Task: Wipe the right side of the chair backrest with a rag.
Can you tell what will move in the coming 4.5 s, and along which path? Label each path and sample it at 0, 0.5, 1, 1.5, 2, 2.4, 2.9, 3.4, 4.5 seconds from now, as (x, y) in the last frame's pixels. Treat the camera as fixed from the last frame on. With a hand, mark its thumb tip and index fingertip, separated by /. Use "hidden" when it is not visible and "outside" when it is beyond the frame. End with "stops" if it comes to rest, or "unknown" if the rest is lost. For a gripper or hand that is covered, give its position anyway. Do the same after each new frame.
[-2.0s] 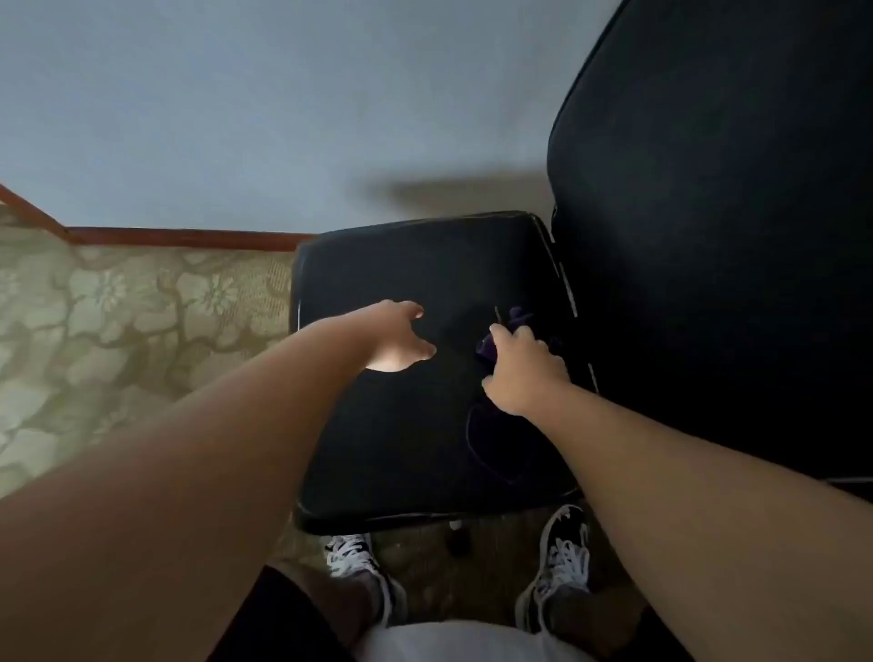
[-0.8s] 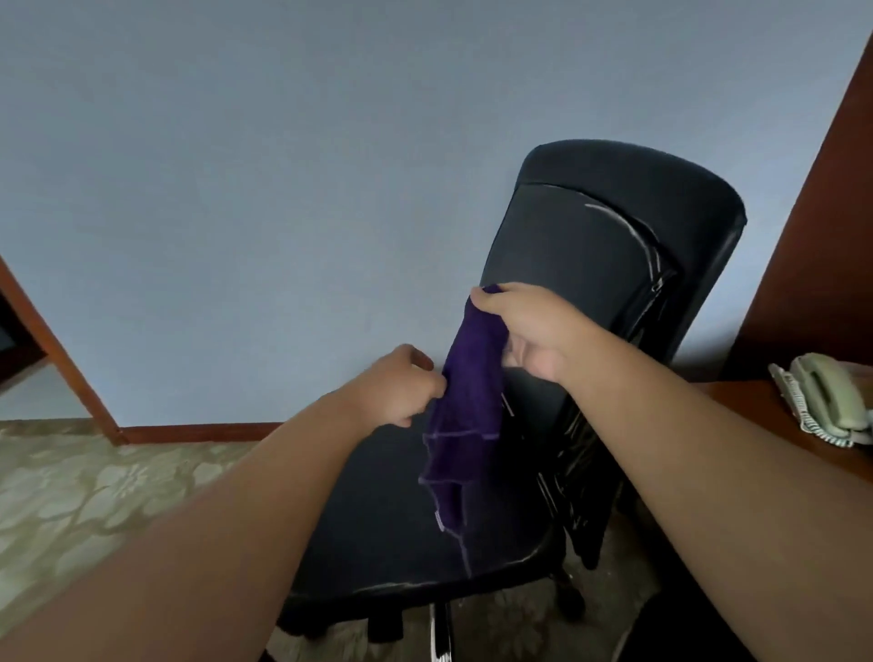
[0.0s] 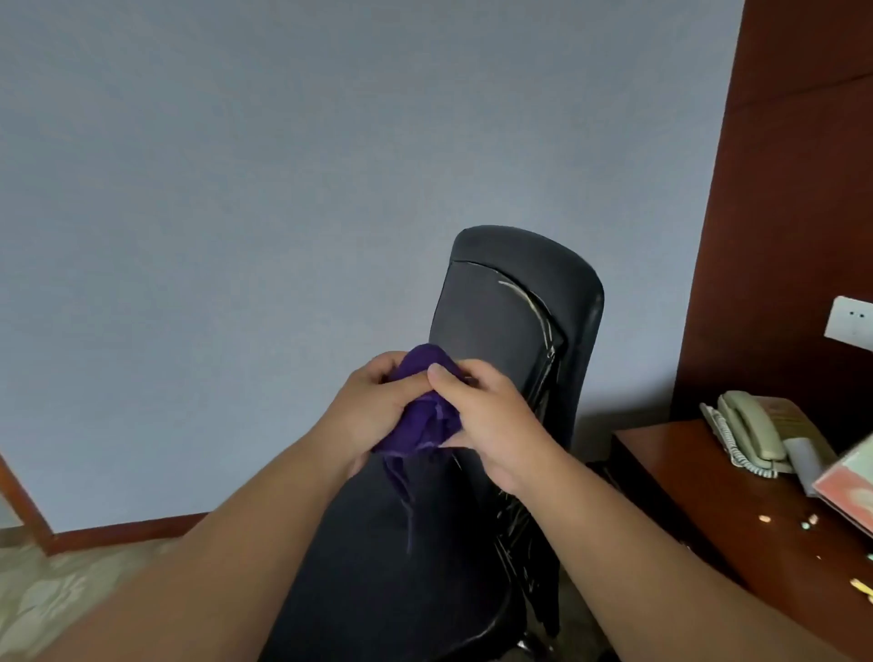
purple rag: (420, 403) (491, 359) (540, 336) (542, 354) (544, 328) (545, 340) (546, 317) (568, 366) (555, 375)
left hand: (446, 371)/(433, 371) (493, 327)/(493, 318) (550, 322)/(542, 316) (544, 337)/(542, 346) (550, 322)/(540, 323) (551, 321)/(540, 333) (547, 302)/(535, 315) (577, 352)/(561, 354) (565, 365)/(550, 361)
right hand: (427, 366)/(428, 368) (511, 303)/(500, 340) (562, 273)/(571, 267) (565, 276)/(573, 263) (570, 278)/(576, 268) (561, 270)/(574, 275) (572, 270)/(586, 278) stops

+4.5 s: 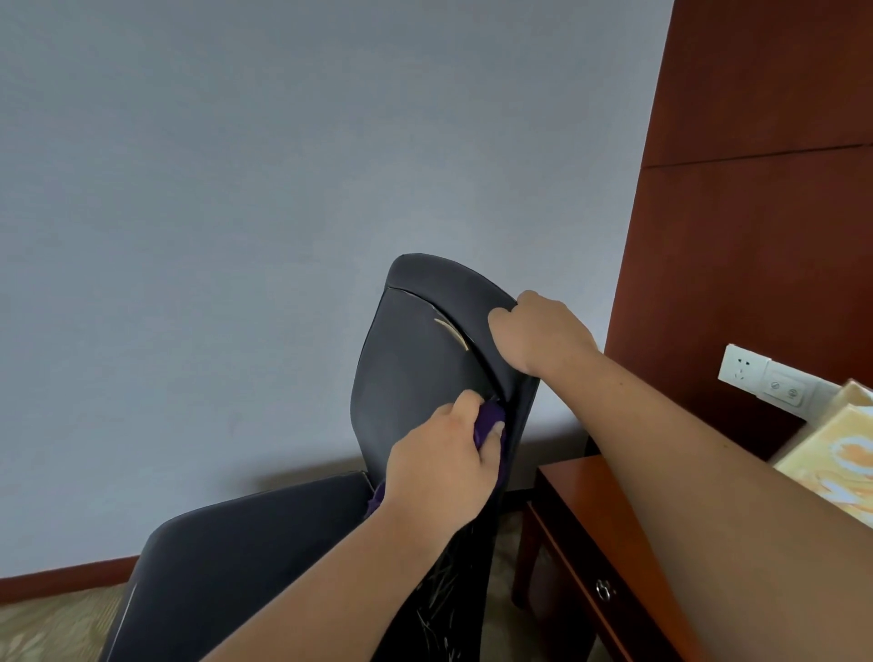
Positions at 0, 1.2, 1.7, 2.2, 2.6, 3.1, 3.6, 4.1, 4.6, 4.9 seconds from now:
purple rag: (487, 430) (491, 402) (477, 389) (465, 453) (472, 463) (488, 435) (481, 429) (476, 379) (489, 382) (500, 411)
left hand: (497, 419)/(481, 414) (502, 397)/(481, 397) (488, 378)/(464, 381) (471, 451)/(450, 449) (476, 463)/(468, 449) (495, 434)/(492, 414) (494, 417)/(480, 407) (480, 351)/(473, 361) (494, 367)/(483, 378) (506, 403)/(496, 397)

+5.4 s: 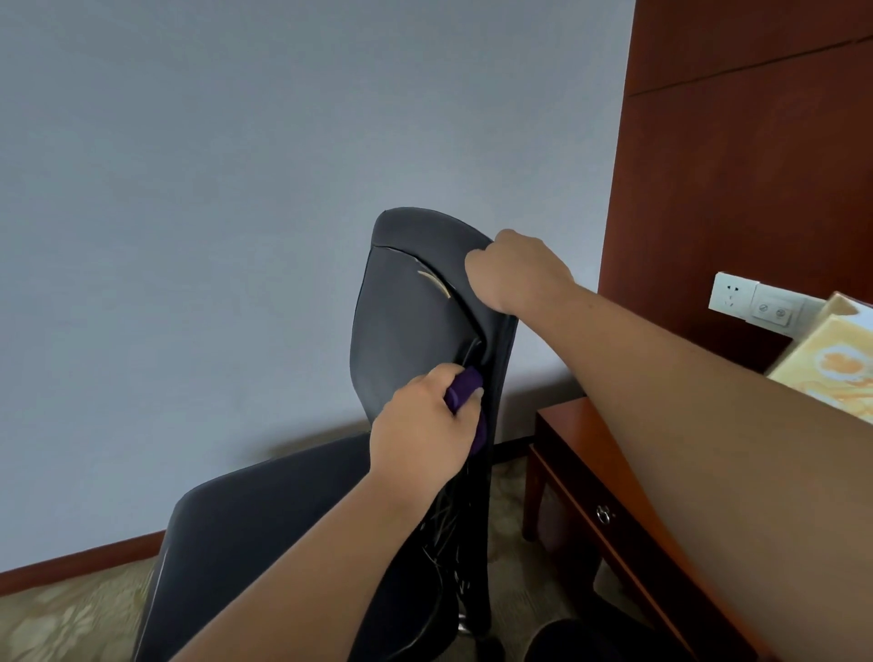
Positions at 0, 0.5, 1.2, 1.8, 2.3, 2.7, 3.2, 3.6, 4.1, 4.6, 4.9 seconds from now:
purple rag: (465, 397) (463, 390) (453, 426) (442, 449) (451, 435) (452, 434) (456, 442) (455, 445) (454, 440) (457, 357) (461, 370)
left hand: (475, 385)/(464, 370) (468, 384)/(465, 365) (456, 421)/(458, 397) (442, 449)/(447, 424) (450, 437)/(455, 409) (453, 434)/(458, 407) (454, 444)/(459, 418) (456, 441)/(461, 420) (459, 435)/(456, 417) (472, 342)/(452, 327) (472, 359)/(467, 341)

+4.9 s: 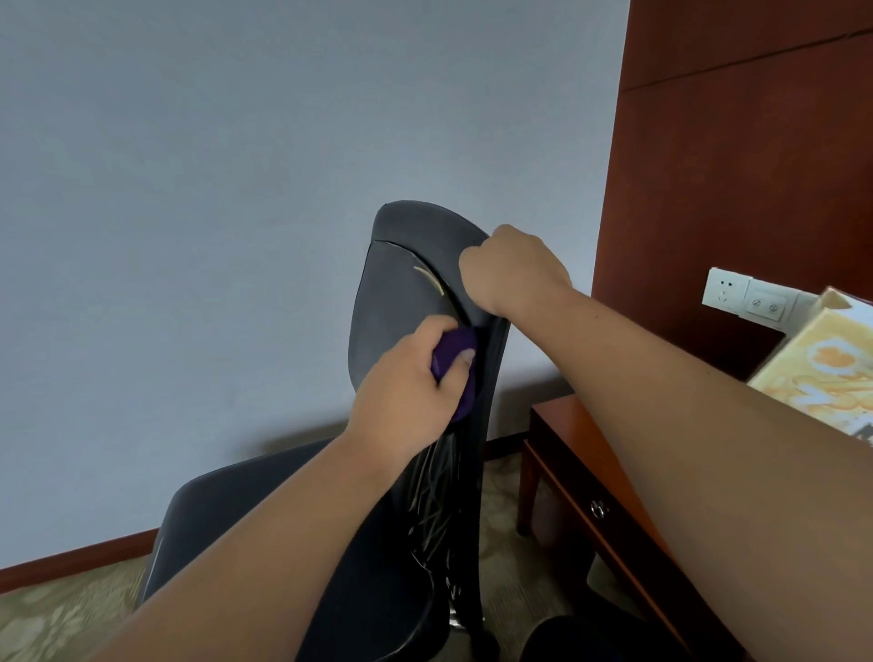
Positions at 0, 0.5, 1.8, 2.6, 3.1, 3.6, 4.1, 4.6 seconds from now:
purple rag: (456, 363) (445, 386) (475, 372) (476, 415) (473, 406) (486, 393) (457, 394) (459, 342)
left hand: (467, 352)/(462, 334) (461, 368)/(451, 361) (482, 382)/(468, 357) (483, 414)/(469, 397) (468, 416)/(481, 401) (443, 420)/(430, 424) (446, 432)/(438, 433) (435, 408)/(435, 398)
right hand: (487, 266)/(491, 263) (484, 262)/(487, 263) (484, 244)/(484, 249) (486, 232)/(493, 242) (472, 407)/(472, 412) (481, 380)/(487, 369) (443, 411)/(459, 379) (450, 345)/(472, 309)

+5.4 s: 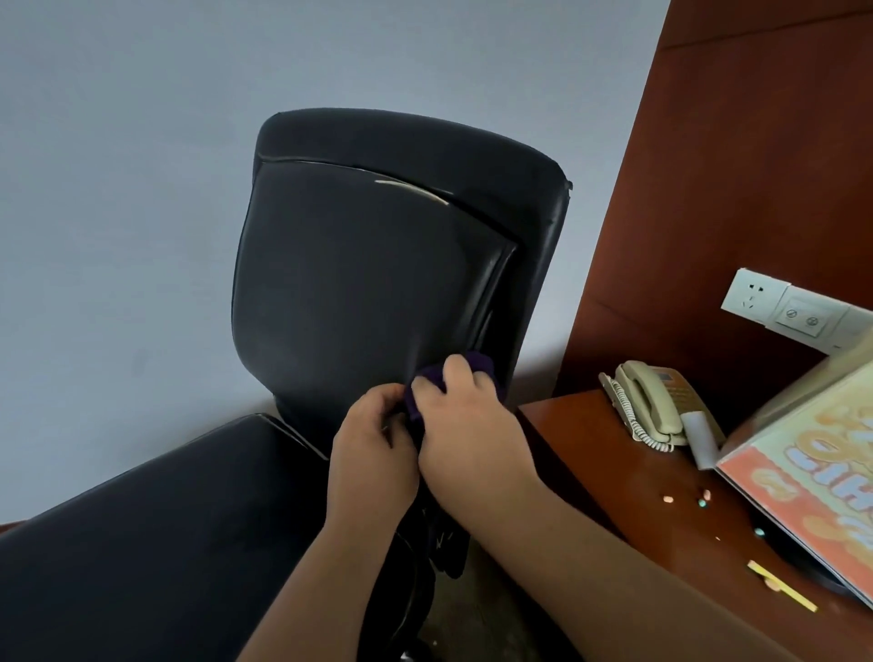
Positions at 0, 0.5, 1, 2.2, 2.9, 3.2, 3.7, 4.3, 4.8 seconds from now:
purple rag: (447, 381) (450, 388) (485, 339) (502, 314) (493, 349) (495, 379) (491, 398) (486, 404) (497, 363)
left hand: (404, 421)/(423, 389) (394, 404)/(410, 377) (443, 406)/(427, 400) (450, 415)/(432, 374) (456, 426)/(433, 431) (454, 425)/(431, 432) (449, 424)/(434, 424) (440, 425)/(430, 419) (431, 418)/(422, 404)
right hand: (427, 409)/(415, 373) (429, 422)/(413, 389) (482, 358)/(494, 315) (489, 326)/(499, 276) (481, 350)/(496, 306) (486, 362)/(489, 335) (480, 398)/(491, 364) (475, 401)/(481, 378) (490, 356)/(493, 333)

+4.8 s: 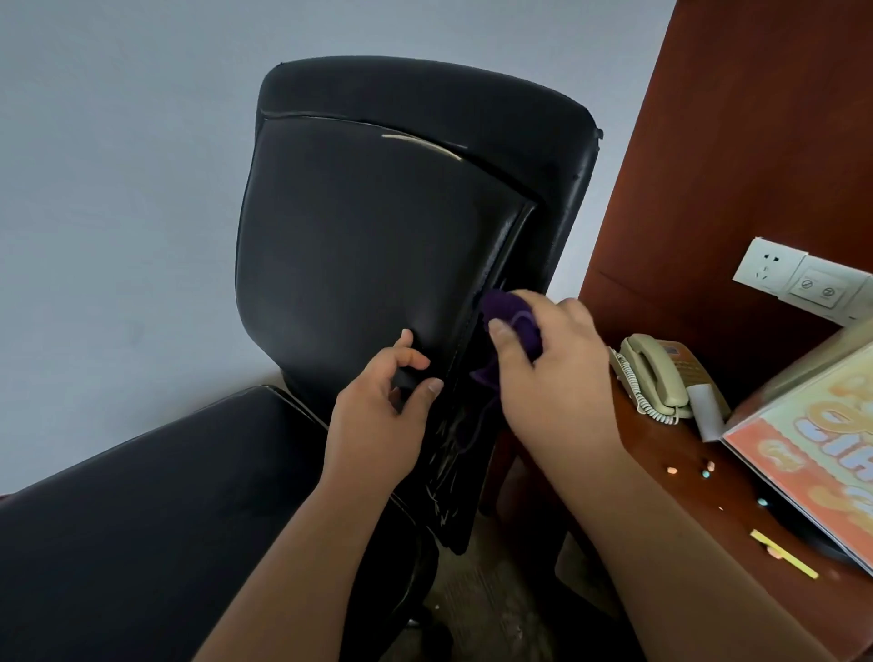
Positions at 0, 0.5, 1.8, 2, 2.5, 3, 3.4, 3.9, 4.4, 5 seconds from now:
purple rag: (507, 328) (492, 357) (446, 365) (479, 305) (480, 393) (473, 414) (483, 361) (492, 381) (480, 417) (486, 395)
left hand: (437, 385)/(428, 371) (417, 375)/(430, 370) (404, 372)/(429, 358) (402, 373)/(428, 359) (418, 372)/(426, 355) (418, 374)/(419, 331) (417, 377)/(417, 332) (423, 377)/(420, 331) stops
right hand: (500, 319)/(503, 296) (479, 350)/(482, 325) (441, 364)/(435, 350) (480, 294)/(471, 285) (466, 384)/(462, 350) (456, 415)/(456, 389) (471, 339)/(472, 334) (476, 367)/(485, 343) (463, 409)/(468, 383) (471, 389)/(482, 378)

